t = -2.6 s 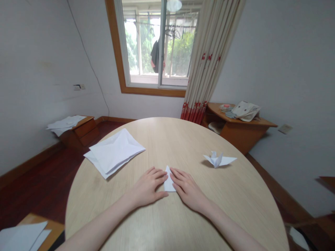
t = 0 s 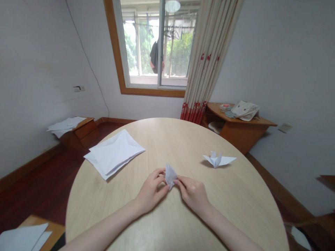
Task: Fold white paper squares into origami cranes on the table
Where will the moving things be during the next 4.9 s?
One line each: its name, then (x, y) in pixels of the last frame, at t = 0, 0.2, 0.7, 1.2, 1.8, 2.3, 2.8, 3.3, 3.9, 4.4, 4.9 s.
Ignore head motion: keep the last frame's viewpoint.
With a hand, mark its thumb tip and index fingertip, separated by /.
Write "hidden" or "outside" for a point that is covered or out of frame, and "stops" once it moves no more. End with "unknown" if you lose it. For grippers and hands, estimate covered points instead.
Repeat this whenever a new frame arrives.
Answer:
white origami crane: (171, 177) (170, 177) (169, 175) (169, 176) (170, 174) (171, 176) (170, 184) (170, 188) (171, 187) (170, 190) (173, 190)
left hand: (171, 185)/(171, 187) (170, 185)/(173, 183) (170, 184)/(171, 184) (170, 184)/(172, 184) (167, 181)/(166, 176) (166, 181)/(164, 171) (168, 181)/(168, 184) (168, 180)/(167, 187) (168, 181)/(170, 185) (168, 181)/(172, 188) (173, 187)/(173, 187)
right hand: (177, 180)/(172, 179) (175, 181)/(172, 184) (174, 183)/(166, 180) (171, 189)/(168, 182) (174, 185)/(170, 182) (174, 184)/(171, 180) (173, 183)/(176, 192) (172, 186)/(171, 188) (171, 190)/(170, 187) (173, 186)/(170, 191) (174, 190)/(172, 194)

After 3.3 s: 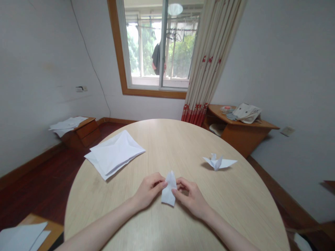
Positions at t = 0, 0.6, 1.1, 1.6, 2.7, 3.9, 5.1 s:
white origami crane: (170, 190) (170, 189) (170, 192) (172, 192) (173, 200) (166, 207) (165, 202)
left hand: (168, 182)/(167, 189) (168, 183)/(169, 187) (168, 183)/(171, 190) (173, 189)/(173, 189) (169, 202)/(172, 202) (156, 197)/(154, 204) (148, 193)/(148, 200)
right hand: (172, 188)/(170, 190) (171, 192)/(169, 189) (172, 188)/(169, 193) (174, 192)/(172, 196) (177, 195)/(174, 201) (182, 200)/(188, 208) (182, 194)/(184, 204)

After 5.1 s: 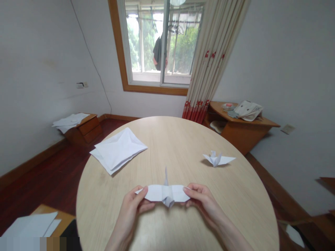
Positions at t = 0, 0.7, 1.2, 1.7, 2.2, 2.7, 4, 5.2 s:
white origami crane: (167, 195) (168, 191) (168, 191) (166, 192) (166, 193) (169, 196) (171, 199) (173, 206)
left hand: (152, 187)/(152, 193) (146, 190)/(145, 181) (164, 192)/(163, 196) (156, 186)/(157, 191) (158, 188)/(159, 193) (161, 192)/(164, 197) (164, 196)/(168, 200) (165, 197)/(172, 198)
right hand: (182, 188)/(184, 197) (182, 186)/(184, 194) (182, 188)/(184, 195) (183, 183)/(182, 199) (177, 184)/(177, 187) (175, 184)/(175, 182) (179, 186)/(179, 188) (176, 194)/(176, 199)

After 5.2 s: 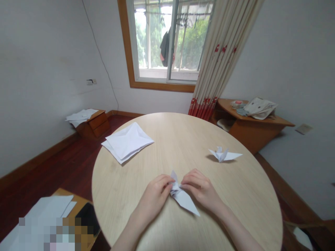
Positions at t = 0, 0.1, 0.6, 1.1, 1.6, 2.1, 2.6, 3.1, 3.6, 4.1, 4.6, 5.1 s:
white origami crane: (179, 192) (179, 191) (180, 190) (193, 179) (218, 164) (229, 167) (225, 168) (226, 168) (230, 167) stops
left hand: (172, 185)/(178, 186) (170, 184)/(177, 184) (169, 180)/(169, 167) (179, 173)/(175, 172) (203, 161)/(196, 163) (211, 165)/(210, 169) (208, 165)/(209, 168) (207, 162)/(209, 165) unknown
right hand: (182, 183)/(182, 187) (183, 182)/(182, 181) (190, 190)/(190, 183) (208, 174)/(209, 167) (233, 159)/(234, 159) unknown

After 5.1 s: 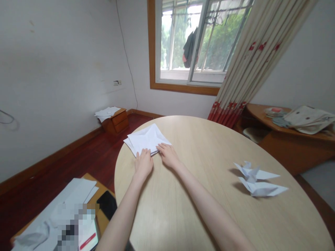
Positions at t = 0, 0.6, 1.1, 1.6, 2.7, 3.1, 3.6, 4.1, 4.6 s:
white paper square: (150, 139) (150, 139) (149, 139) (151, 135) (190, 167) (190, 174) stops
left hand: (149, 157)/(151, 150) (152, 154)/(153, 152) (148, 149)/(152, 146) (151, 144)/(157, 140) (178, 178)/(184, 171) (177, 181)/(182, 172) (187, 174)/(186, 161) (187, 177)/(189, 165) (181, 185)/(190, 175)
right hand: (162, 152)/(155, 148) (160, 151)/(156, 151) (162, 147)/(157, 146) (168, 144)/(161, 141) (199, 191)/(185, 180) (191, 206)/(186, 184) (197, 177)/(191, 166) (195, 179)/(189, 168) (195, 182)/(189, 171)

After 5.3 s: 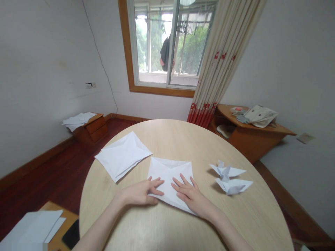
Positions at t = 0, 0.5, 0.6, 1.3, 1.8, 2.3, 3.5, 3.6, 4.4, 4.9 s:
white paper square: (170, 183) (170, 180) (171, 179) (171, 175) (172, 179) (173, 183) (171, 182) stops
left hand: (156, 205)/(168, 195) (159, 183)/(159, 190) (159, 179)/(161, 186) (156, 167)/(158, 170) (153, 165)/(155, 170) (155, 172)/(151, 162) (168, 189)/(171, 176) unknown
right hand: (176, 193)/(169, 185) (188, 187)/(171, 188) (194, 186)/(175, 188) (182, 189)/(180, 190) (185, 180)/(182, 180) (188, 178)/(197, 163) (174, 188)/(171, 175) (174, 189)/(171, 175) (171, 194)/(171, 177) (170, 194)/(170, 177)

